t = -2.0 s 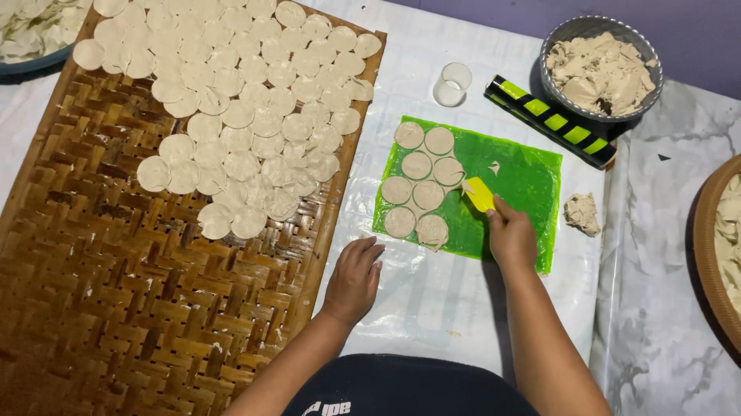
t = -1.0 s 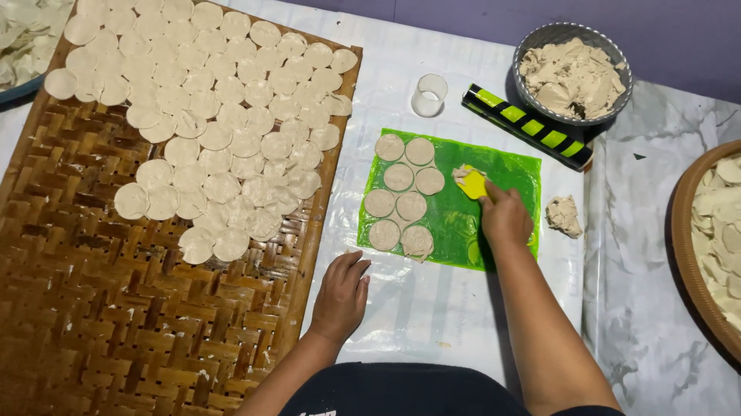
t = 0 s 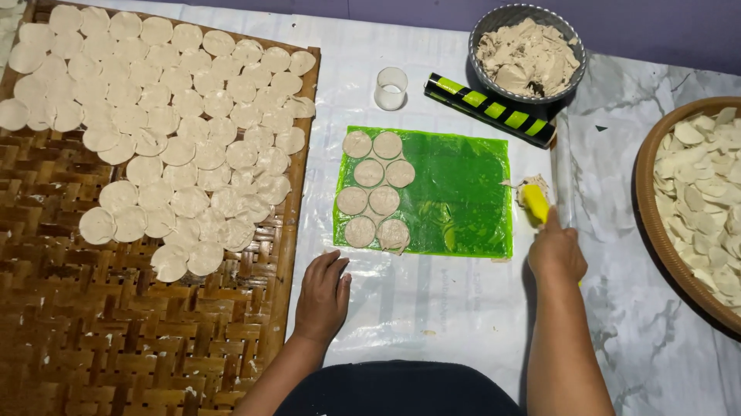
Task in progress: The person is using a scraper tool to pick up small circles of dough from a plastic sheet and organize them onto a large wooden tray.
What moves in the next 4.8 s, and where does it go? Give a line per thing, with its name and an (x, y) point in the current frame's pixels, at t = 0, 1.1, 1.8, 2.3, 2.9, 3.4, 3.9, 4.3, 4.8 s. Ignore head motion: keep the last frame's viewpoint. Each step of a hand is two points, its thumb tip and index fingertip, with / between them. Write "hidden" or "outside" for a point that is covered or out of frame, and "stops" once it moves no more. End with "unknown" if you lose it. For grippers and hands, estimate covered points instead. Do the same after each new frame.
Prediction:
yellow plastic scraper: (536, 205) (422, 180) (358, 245) (377, 250) (382, 249) (405, 237) (427, 209) (425, 165) (425, 153)
dough circle: (399, 173) (399, 169) (322, 239) (162, 257) (138, 244) (128, 242) stops
left hand: (348, 278)/(345, 262) (341, 268)/(340, 256) (271, 231)/(300, 218) (134, 259)/(133, 241) (97, 237)/(91, 228) (110, 239)/(70, 233) (328, 261)/(312, 231) (339, 266)/(322, 236) (338, 263)/(322, 235)
right hand: (544, 230)/(554, 210) (432, 196)/(426, 181) (379, 256)/(362, 241) (399, 262)/(386, 247) (403, 262)/(393, 246) (425, 251)/(417, 235) (441, 221)/(437, 211) (441, 175)/(432, 167) (441, 160)/(434, 155)

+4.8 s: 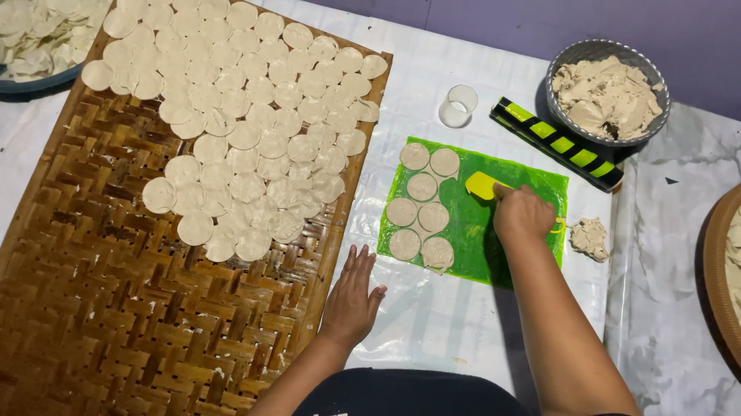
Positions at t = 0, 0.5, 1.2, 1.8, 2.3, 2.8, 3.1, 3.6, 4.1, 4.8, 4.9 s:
yellow plastic scraper: (486, 187) (478, 190) (449, 195) (472, 187) (476, 183) (483, 190) (476, 185) (474, 180) (451, 166) (396, 252) (399, 251)
dough circle: (445, 162) (445, 162) (445, 162) (445, 162) (445, 162) (445, 162) (445, 162) (445, 162) (425, 156) (335, 248) (302, 245)
left hand: (384, 286)/(372, 254) (388, 287)/(371, 253) (385, 287)/(373, 257) (386, 288)/(372, 256) (386, 287)/(372, 257) (385, 288)/(371, 257) (384, 288)/(372, 257) (381, 285)/(372, 257) (337, 227)/(362, 222) (287, 229)/(320, 213) (250, 233)/(279, 215)
right hand: (502, 198)/(495, 190) (496, 208)/(488, 191) (469, 223)/(461, 194) (484, 222)/(483, 195) (489, 221)/(488, 190) (487, 215)/(491, 197) (482, 205)/(483, 196) (480, 200)/(480, 191) (460, 191)/(459, 174) (415, 275)/(407, 257) (418, 275)/(411, 256)

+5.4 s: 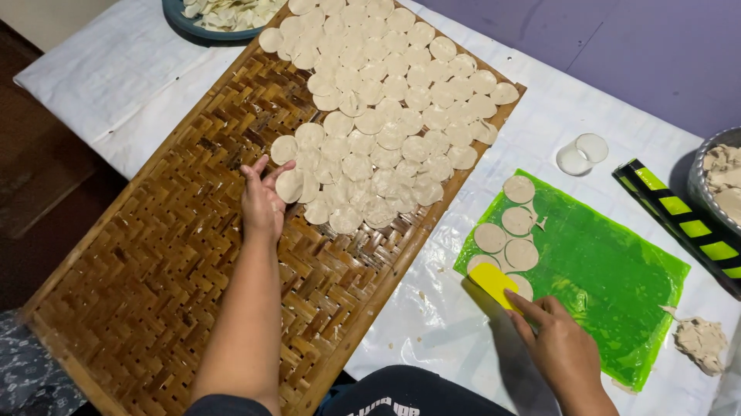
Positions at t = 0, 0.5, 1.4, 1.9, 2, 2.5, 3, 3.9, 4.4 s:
yellow plastic scraper: (497, 287) (502, 288) (498, 297) (581, 282) (581, 283) (558, 284) (556, 279) (498, 277) (520, 293)
dough circle: (521, 254) (521, 254) (521, 254) (521, 254) (521, 254) (521, 254) (521, 254) (461, 254) (308, 167)
left hand: (241, 165)/(265, 154) (247, 160)/(252, 147) (274, 184)/(250, 145) (306, 183)/(271, 155) (358, 203)/(329, 167) (458, 292)/(461, 254) (453, 291)/(455, 254) (421, 225)/(445, 221) (281, 167)/(285, 149)
right hand: (510, 317)/(509, 297) (512, 320)/(512, 298) (511, 329)/(509, 305) (583, 308)/(590, 293) (583, 310)/(592, 296) (562, 307)/(566, 296) (560, 305)/(562, 291) (509, 309)/(509, 289) (531, 324)/(531, 304)

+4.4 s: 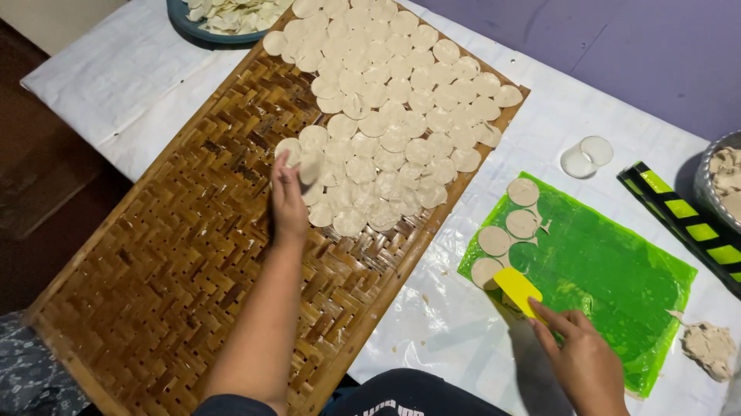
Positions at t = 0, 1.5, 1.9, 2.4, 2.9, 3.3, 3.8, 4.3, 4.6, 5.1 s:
yellow plastic scraper: (521, 294) (579, 243) (555, 217) (561, 255) (540, 259) (541, 278) (546, 290) (543, 305) (513, 327) (533, 336)
dough circle: (308, 169) (287, 157) stops
ragged dough trimmings: hidden (544, 221) (539, 216) (536, 238) (528, 243) (521, 272) (514, 292) (500, 304) (487, 319) (495, 322)
left hand: (281, 169)/(285, 151) (451, 260)/(437, 217) (467, 285)/(458, 247) (468, 288)/(459, 249) (467, 288)/(459, 249) (467, 289)/(459, 251) (468, 288)/(459, 251) (467, 290)/(460, 253) (466, 291)/(463, 255) (479, 318)/(479, 286)
right hand: (533, 324)/(533, 305) (577, 267)/(580, 255) (555, 240)/(563, 226) (558, 279)/(563, 267) (548, 288)/(552, 269) (549, 307)/(550, 288) (554, 326)/(558, 304) (545, 338)/(549, 317) (522, 361)/(518, 336) (538, 374)/(540, 350)

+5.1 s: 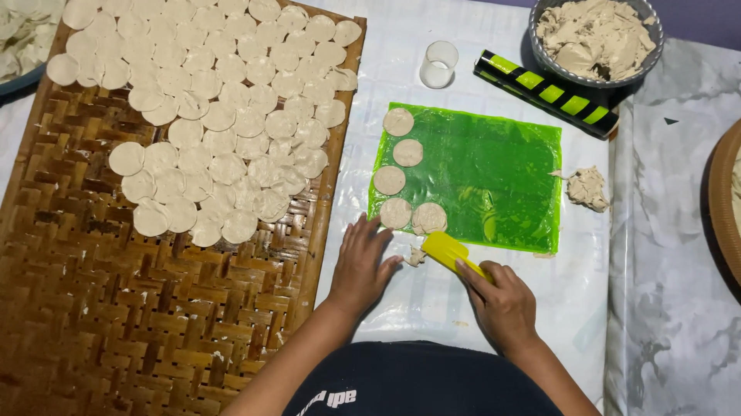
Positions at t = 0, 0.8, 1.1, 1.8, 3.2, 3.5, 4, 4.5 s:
yellow plastic scraper: (449, 253) (439, 270) (491, 238) (505, 227) (448, 237) (479, 246) (459, 244) (426, 247)
dough circle: (430, 218) (430, 218) (430, 218) (430, 218) (430, 218) (430, 218) (430, 218) (394, 240)
ragged dough trimmings: (415, 257) (424, 253) (489, 219) hidden hidden hidden hidden hidden
left hand: (400, 259)/(389, 231) (415, 268)/(428, 243) (411, 266)/(410, 228) (384, 247)/(374, 216) (382, 247)/(370, 217) (381, 249)/(369, 219) (375, 246)/(365, 218) (347, 225)/(383, 228)
right hand: (465, 284)/(458, 262) (450, 297)/(445, 275) (500, 270)/(501, 249) (521, 252)/(524, 247) (475, 262)/(458, 232) (493, 275)/(484, 244) (468, 269)/(468, 246) (445, 273)/(435, 244)

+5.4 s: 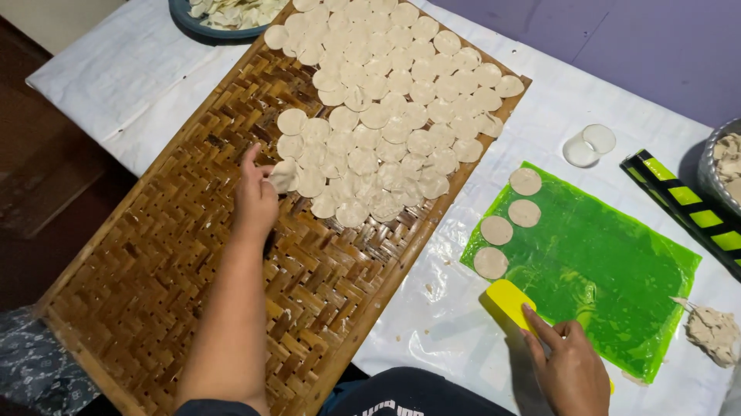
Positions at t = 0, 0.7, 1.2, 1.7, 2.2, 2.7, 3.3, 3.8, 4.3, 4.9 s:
yellow plastic scraper: (513, 305) (511, 305) (515, 304) (523, 298) (552, 240) (548, 236) (495, 245) (479, 274) (483, 278) (535, 258)
dough circle: (282, 176) (284, 154) (264, 160) stops
dough circle: (524, 213) (524, 213) (524, 213) (524, 213) (524, 213) (524, 213) (462, 228) (399, 256) (367, 229) (373, 227)
left hand: (261, 180)/(250, 144) (270, 150)/(254, 117) (256, 169)/(234, 133) (255, 182)/(220, 130) (401, 242)/(401, 204) (417, 249)/(424, 212) (421, 207)/(449, 221) (391, 261)/(386, 231) (359, 242)/(342, 206) (379, 244)/(370, 208)
right hand: (526, 336)/(528, 310) (523, 336)/(525, 310) (525, 335)/(528, 308) (532, 329)/(535, 302) (553, 259)/(558, 246) (556, 257)/(556, 250) (511, 274)/(506, 246) (490, 301)/(490, 279) (495, 305)/(496, 281) (536, 279)/(545, 262)

